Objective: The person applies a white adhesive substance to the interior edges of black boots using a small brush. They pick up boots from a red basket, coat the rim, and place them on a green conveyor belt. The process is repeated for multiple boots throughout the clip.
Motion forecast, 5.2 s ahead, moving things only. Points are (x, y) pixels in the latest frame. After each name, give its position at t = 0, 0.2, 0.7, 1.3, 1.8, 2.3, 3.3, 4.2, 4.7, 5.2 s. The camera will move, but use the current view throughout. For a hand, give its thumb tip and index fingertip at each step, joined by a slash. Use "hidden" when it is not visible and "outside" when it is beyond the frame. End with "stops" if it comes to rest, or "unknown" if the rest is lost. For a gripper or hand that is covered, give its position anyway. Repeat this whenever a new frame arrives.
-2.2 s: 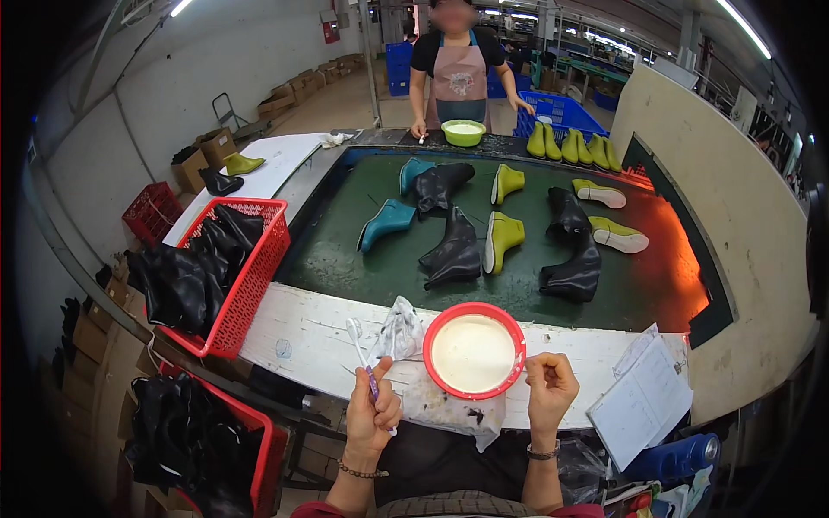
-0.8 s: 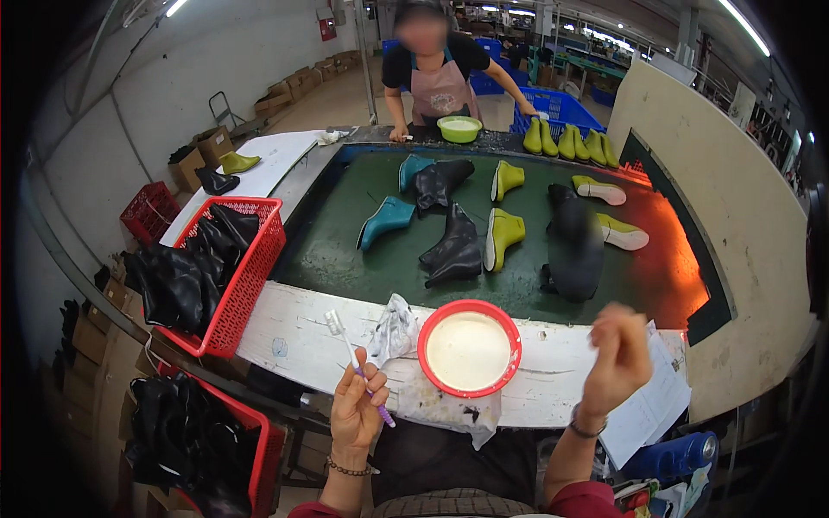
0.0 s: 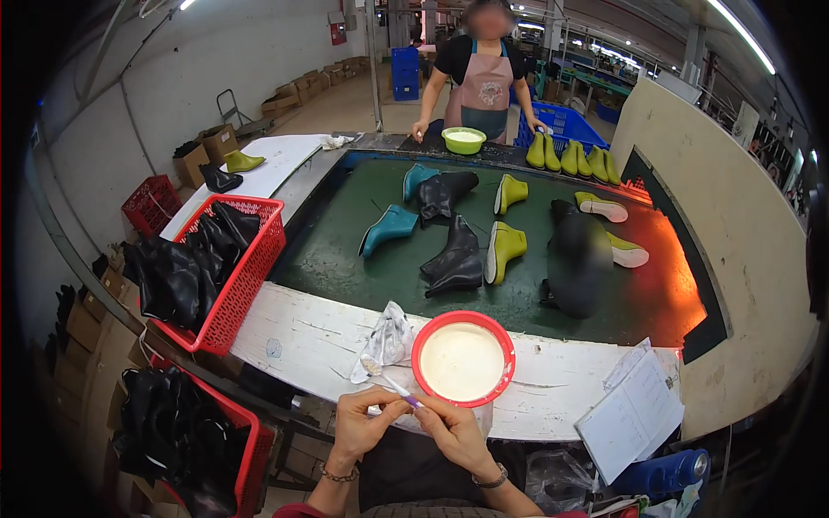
white and purple toothbrush: (400, 390) (400, 394) (430, 369) (553, 338) (566, 344) (587, 349) (578, 349) (564, 345) stops
left hand: (405, 404)/(405, 402) (399, 402)/(398, 401) (380, 396)/(379, 397) (312, 333)/(320, 349) (313, 336)/(315, 334) (309, 335)/(316, 333) (318, 336)/(320, 347) (325, 337)/(322, 343) (324, 339)/(321, 355) (315, 334)/(324, 348)
right hand: (418, 412)/(410, 394) (416, 412)/(412, 396) (441, 399)/(437, 385) (549, 351)/(549, 350) (555, 362)/(553, 361) (565, 355)/(563, 355) (548, 352)/(556, 363) (542, 355)/(549, 371) (545, 356)/(548, 375) (542, 355)/(551, 366)

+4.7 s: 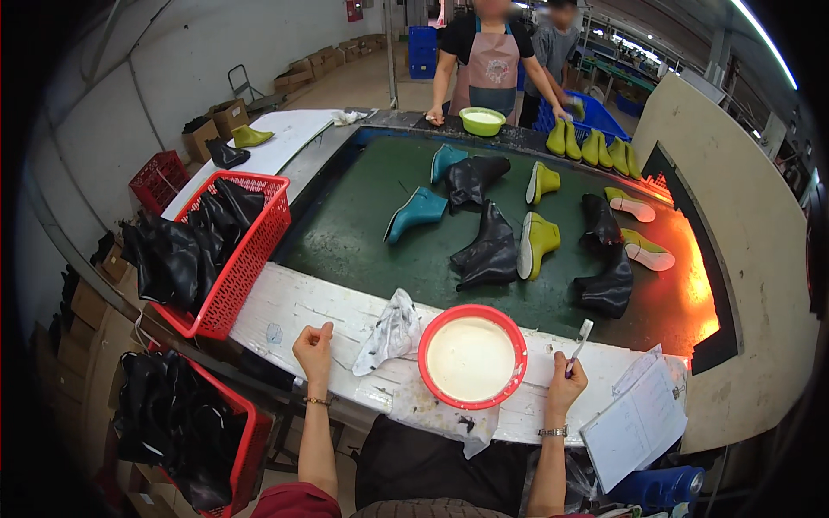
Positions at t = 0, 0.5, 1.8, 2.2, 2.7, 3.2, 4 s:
black leather boot upper: (177, 263) (177, 263) (177, 263) (177, 263) (177, 263) (177, 263) (191, 252)
left hand: (329, 324)/(326, 340) (320, 319)/(329, 333) (325, 324)/(325, 320) (325, 322)/(326, 318) (330, 321)/(334, 325) (329, 320)/(336, 332) (209, 300)/(176, 263)
right hand: (559, 355)/(561, 376) (556, 354)/(564, 367) (553, 354)/(563, 370) (554, 356)/(560, 376) (575, 351)/(568, 355) stops

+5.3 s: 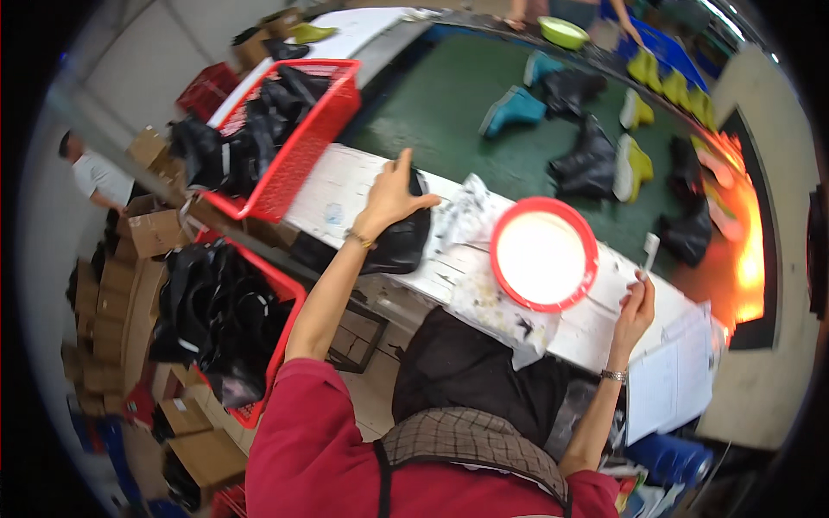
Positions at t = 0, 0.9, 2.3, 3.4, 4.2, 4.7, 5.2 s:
white and purple toothbrush: (645, 269) (574, 272) (588, 281) (586, 274) (551, 305) (589, 286) (582, 286)
black leather boot upper: (399, 231) (479, 308) (430, 224) (540, 235) (542, 198) (478, 228) (470, 257)
left hand: (436, 202)/(405, 149) (470, 304)/(470, 294) (406, 285)/(393, 209) (465, 290)/(462, 226) (476, 244)/(453, 186) (398, 253)/(410, 231) (400, 272)/(406, 253)
right hand: (639, 284)/(637, 273) (588, 279)/(590, 265) (602, 294)/(607, 289) (592, 281)/(599, 269) (557, 315)/(565, 301) (598, 288)/(604, 287) (589, 296)/(594, 283)

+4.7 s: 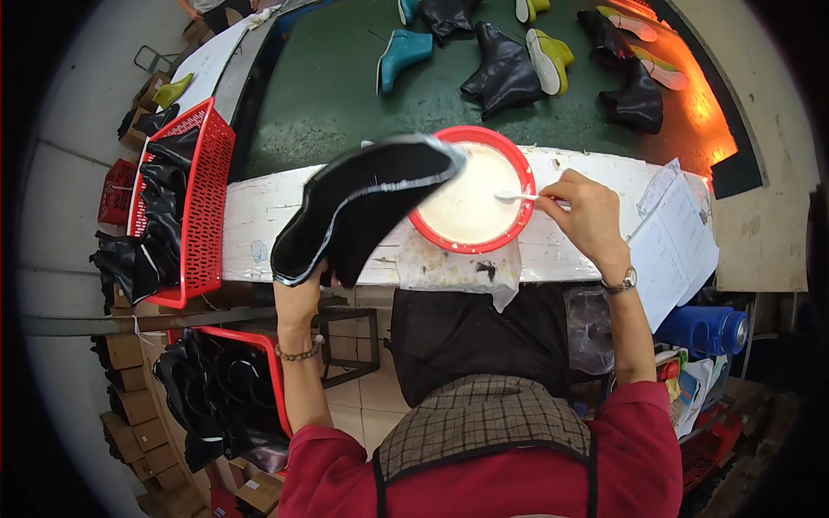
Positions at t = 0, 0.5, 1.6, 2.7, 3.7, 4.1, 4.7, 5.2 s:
white and purple toothbrush: (531, 197) (518, 205) (437, 214) (538, 197) (546, 178) (551, 181) (544, 186) (544, 186)
black leather boot upper: (363, 210) (373, 244) (481, 290) (348, 57) (385, 33) stops
black leather boot upper: (155, 263) (155, 263) (155, 263) (155, 263) (145, 264) (114, 233) (292, 231) (343, 266)
left hand: (322, 264)/(321, 237) (335, 278)/(330, 259) (421, 318)/(424, 312) (341, 84)/(340, 85) (134, 282)/(122, 294) (85, 243)/(82, 228) (239, 186)/(257, 168) (361, 270)/(353, 251)
right hand: (541, 195)/(548, 190) (531, 211)/(529, 196) (449, 210)/(442, 198) (553, 178)/(552, 195) (560, 161)/(560, 185) (566, 167)/(560, 183) (307, 232)/(308, 204) (323, 195)/(313, 199)

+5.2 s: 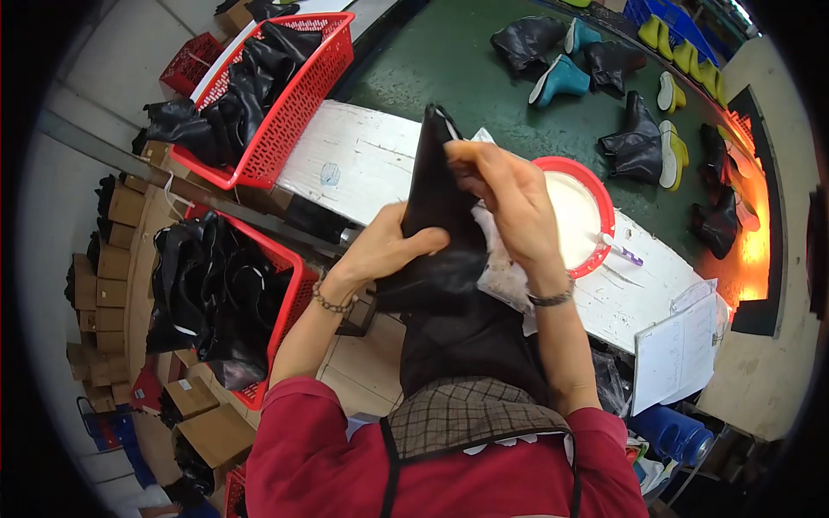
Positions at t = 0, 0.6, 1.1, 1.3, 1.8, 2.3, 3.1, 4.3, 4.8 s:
white and purple toothbrush: (617, 249) (617, 249) (617, 249) (614, 240) (613, 235) (601, 244) (620, 225) (583, 267) (608, 230)
black leather boot upper: (435, 227) (483, 257) (405, 230) (446, 237) (454, 259) (484, 262) (522, 209) (560, 154) (464, 204)
left hand: (450, 239)/(440, 218) (472, 304)/(480, 262) (400, 248)/(406, 239) (428, 247)/(435, 237) (437, 242)/(451, 241) (466, 236)/(483, 242) (498, 205)/(503, 175) (528, 160)/(506, 90) (439, 173)/(446, 145)
right hand: (474, 156)/(457, 153) (466, 203)/(497, 185) (635, 246)/(638, 232) (619, 263)/(622, 250) (620, 248)/(623, 236) (605, 251)/(611, 239) (622, 240)/(627, 225) (593, 279)/(600, 262) (613, 242)/(615, 233)

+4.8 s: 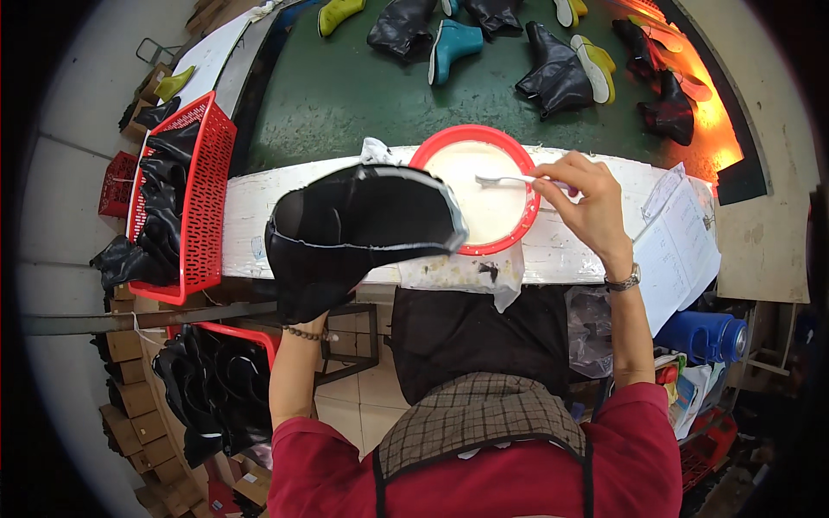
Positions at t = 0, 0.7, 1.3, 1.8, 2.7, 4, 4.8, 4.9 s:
white and purple toothbrush: (525, 180) (464, 180) (399, 202) (569, 136) (561, 148) (561, 147) stops
black leather boot upper: (356, 233) (411, 268) (454, 293) (314, 180) (356, 74) (393, 98) (385, 93) (385, 93)
left hand: (323, 216)/(323, 182) (370, 248)/(392, 223) (402, 270)/(433, 263) (299, 181)/(330, 168) (368, 107)/(346, 87) (427, 81)/(415, 71) (168, 171)/(145, 184) (142, 179)/(126, 190)
right hand: (538, 188)/(537, 177) (490, 181)/(486, 171) (427, 188)/(415, 177) (570, 148)/(561, 152) (562, 162)/(555, 161) (562, 164)/(556, 162) (554, 159)/(550, 158) (554, 159)/(550, 158)

